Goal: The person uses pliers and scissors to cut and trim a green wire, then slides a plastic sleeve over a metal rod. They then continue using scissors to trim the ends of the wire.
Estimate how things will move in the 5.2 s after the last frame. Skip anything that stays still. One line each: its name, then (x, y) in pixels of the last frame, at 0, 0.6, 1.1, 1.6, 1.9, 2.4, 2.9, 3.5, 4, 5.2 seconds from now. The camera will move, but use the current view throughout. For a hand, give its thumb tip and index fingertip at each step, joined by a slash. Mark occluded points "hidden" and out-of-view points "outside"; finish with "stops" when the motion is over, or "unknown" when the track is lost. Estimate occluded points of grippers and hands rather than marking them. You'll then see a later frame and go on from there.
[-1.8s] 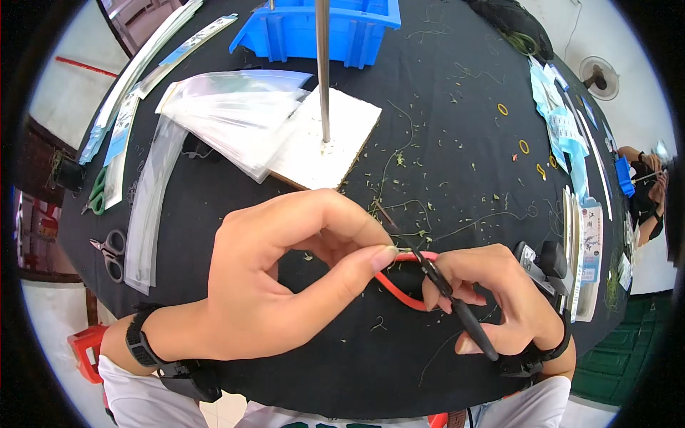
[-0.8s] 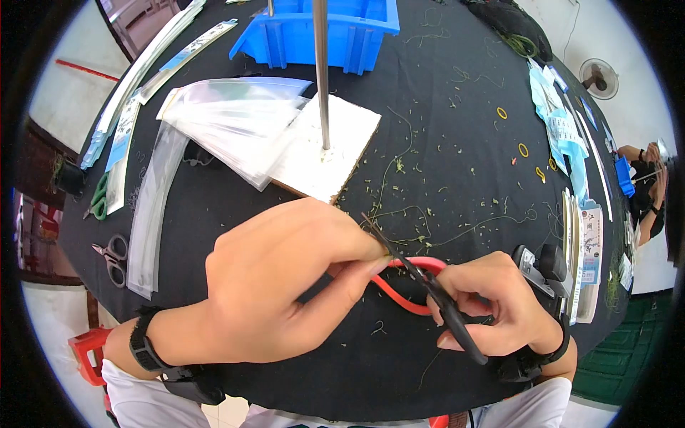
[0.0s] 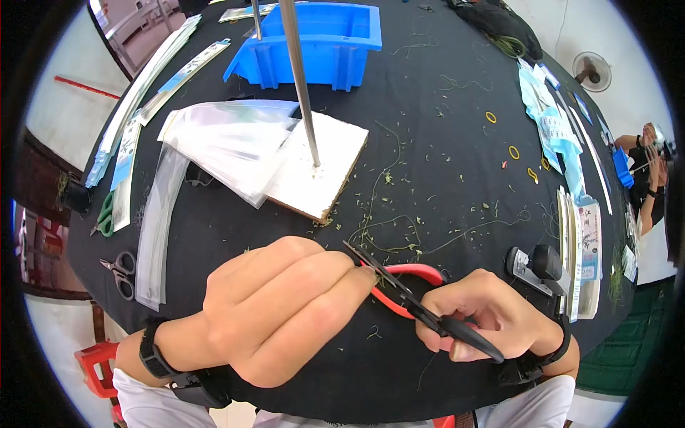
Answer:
large black scissors: (415, 306) (415, 307) (414, 308) (414, 306) (416, 315) (415, 312) (416, 313) (415, 312) (413, 308) (423, 273)
small hook with green wire knot: (377, 273) (379, 277) (382, 282) (382, 282) (384, 289) (381, 281) (383, 288) (384, 287) (380, 283) (366, 243)
left hand: (337, 275)/(354, 272) (344, 279)/(361, 271) (345, 302)/(357, 273) (346, 302)/(356, 277) (351, 303)/(359, 289) (344, 288)/(354, 278) (351, 298)/(358, 287) (346, 304)/(355, 288) (344, 289)/(356, 277) (345, 245)/(348, 246)
right hand: (423, 357)/(443, 348) (421, 368)/(442, 347) (425, 368)/(445, 348) (432, 363)/(444, 347) (436, 376)/(441, 358) (420, 371)/(440, 353) (426, 371)/(439, 361) (423, 371)/(435, 360) (416, 370)/(445, 345) (423, 317)/(456, 268)

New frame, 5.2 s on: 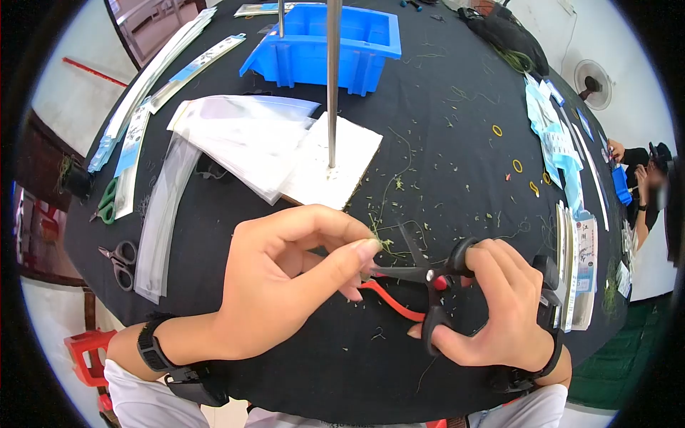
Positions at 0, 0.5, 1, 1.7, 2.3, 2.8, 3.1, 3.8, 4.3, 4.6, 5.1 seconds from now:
large black scissors: (431, 276) (426, 264) (434, 230) (424, 227) stops
small hook with green wire knot: (383, 244) (386, 257) (383, 250) (406, 300) (408, 306) (414, 306) (415, 308) (396, 300) (395, 287) (413, 282) hidden
left hand: (364, 246)/(365, 246) (369, 256)/(372, 260) (370, 254)/(369, 252) (383, 302)/(392, 296) (383, 305)/(393, 299) (383, 324)/(396, 309) (389, 323)/(404, 315) (385, 306)/(378, 302) (388, 291)/(383, 289) (404, 291)/(391, 286) (192, 232)/(186, 223)
right hand: (429, 319)/(463, 273) (429, 306)/(462, 271) (447, 272)/(472, 231) (415, 300)/(409, 292) (417, 304)/(410, 301) (419, 306)/(409, 314) (423, 311)/(405, 318) (428, 306)/(414, 300) (427, 266)/(430, 260) (409, 260)/(410, 253) (404, 259)/(402, 240)

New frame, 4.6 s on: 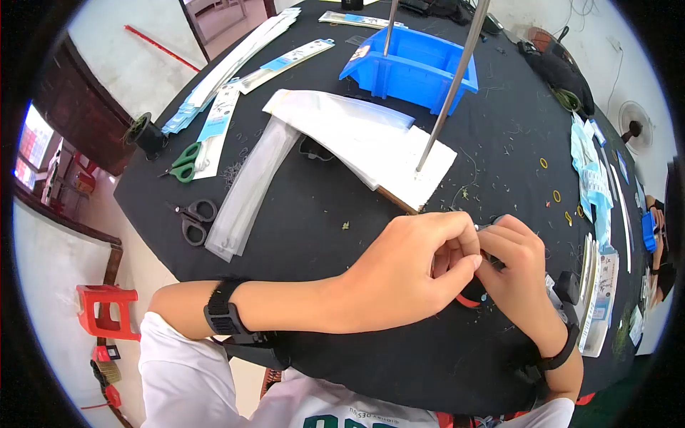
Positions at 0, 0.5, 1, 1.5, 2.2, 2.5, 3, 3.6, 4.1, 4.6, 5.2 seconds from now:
large black scissors: (484, 228) (484, 228) (484, 228) (484, 228) (484, 228) (484, 228) (484, 228) (484, 228) (484, 228) (484, 228) (503, 223)
small hook with green wire knot: (433, 314) (433, 314) (433, 314) (433, 314) (424, 321) (451, 287) (477, 277) (488, 277) (477, 278) (447, 242) (447, 239)
left hand: (473, 263)/(463, 260) (318, 194)/(313, 186) (225, 170)/(222, 165) (302, 204)/(300, 199) (392, 297)/(395, 281) (433, 312)/(440, 282) (454, 283)/(470, 268) (460, 289)/(480, 277) (454, 270)/(473, 263) (441, 243)/(444, 235) (441, 240)/(441, 233)
right hand: (470, 251)/(472, 245) (468, 248)/(469, 232) (494, 251)/(497, 243) (456, 323)/(453, 311) (438, 321)/(441, 311) (462, 290)/(456, 283) (492, 278)/(484, 272) (506, 268)/(495, 282) (493, 273)/(483, 281) (493, 271)/(500, 258) (518, 258)/(525, 247)

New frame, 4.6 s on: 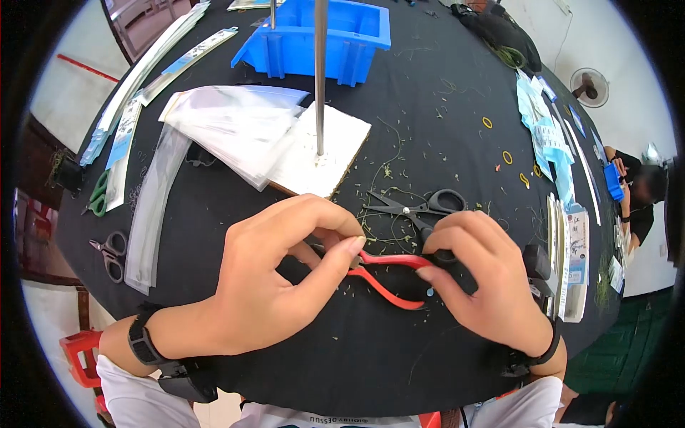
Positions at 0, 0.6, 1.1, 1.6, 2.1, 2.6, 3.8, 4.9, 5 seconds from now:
large black scissors: (414, 212) (440, 201) (414, 238) (474, 195) (443, 244) (428, 271) (404, 297) (410, 307) (411, 308)
small hook with green wire knot: (364, 240) (361, 235) (397, 284) (360, 228) (360, 229) (380, 259) (375, 263) (377, 282) (379, 285)
left hand: (349, 247)/(352, 235) (348, 243)/(349, 233) (380, 287)/(391, 280) (346, 232)/(350, 230) (329, 230)/(332, 224) (360, 262)/(354, 252) (353, 265)/(349, 255) (357, 279)/(363, 261) (355, 286)/(364, 262)
right hand: (433, 265)/(439, 250) (466, 241)/(474, 228) (455, 288)/(470, 268) (457, 242)/(499, 211) (454, 321)/(442, 251) (436, 345)/(414, 318) (400, 365)/(410, 320) (405, 367)/(434, 328) (404, 369)/(439, 330)

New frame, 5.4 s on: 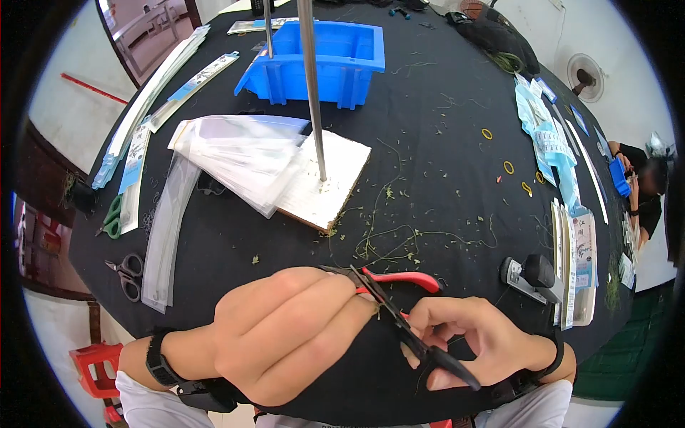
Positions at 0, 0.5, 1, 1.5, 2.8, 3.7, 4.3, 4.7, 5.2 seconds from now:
large black scissors: (405, 326) (407, 326) (407, 323) (411, 325) (413, 328) (398, 323) (397, 313) stops
left hand: (340, 300)/(356, 302) (347, 298)/(360, 294) (355, 314)/(360, 288) (357, 293)/(359, 289) (351, 303)/(362, 299) (361, 311)/(366, 304) (365, 316)/(361, 298) (363, 315)/(356, 303) (365, 313)/(353, 305)
right hand: (406, 386)/(420, 349) (408, 388)/(416, 352) (396, 383)/(433, 344) (408, 384)/(425, 354) (416, 388)/(432, 360) (380, 381)/(415, 338) (386, 355)/(427, 309) (387, 360)/(422, 315) (385, 351)/(428, 309)

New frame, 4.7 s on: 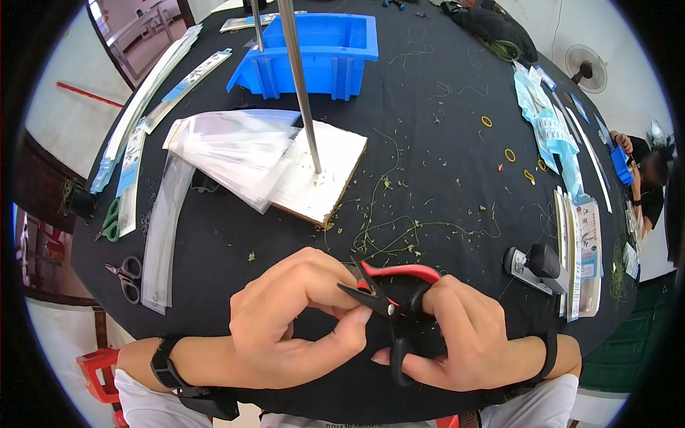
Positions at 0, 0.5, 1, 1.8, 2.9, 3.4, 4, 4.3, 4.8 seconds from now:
large black scissors: (394, 310) (395, 308) (392, 308) (395, 308) (399, 294) (401, 299) (398, 311) (396, 309) (397, 299)
left hand: (360, 311)/(351, 299) (362, 309)/(348, 301) (365, 309)/(353, 306) (344, 305)/(340, 301) (349, 291)/(337, 289) (354, 296)/(347, 286) (349, 308)/(347, 301) (344, 307)/(343, 297) (347, 292)/(347, 286)
right hand: (388, 357)/(423, 310) (386, 348)/(429, 304) (388, 352)/(415, 302) (392, 343)/(425, 301) (408, 330)/(434, 284) (407, 330)/(436, 291) (396, 339)/(435, 304) stops

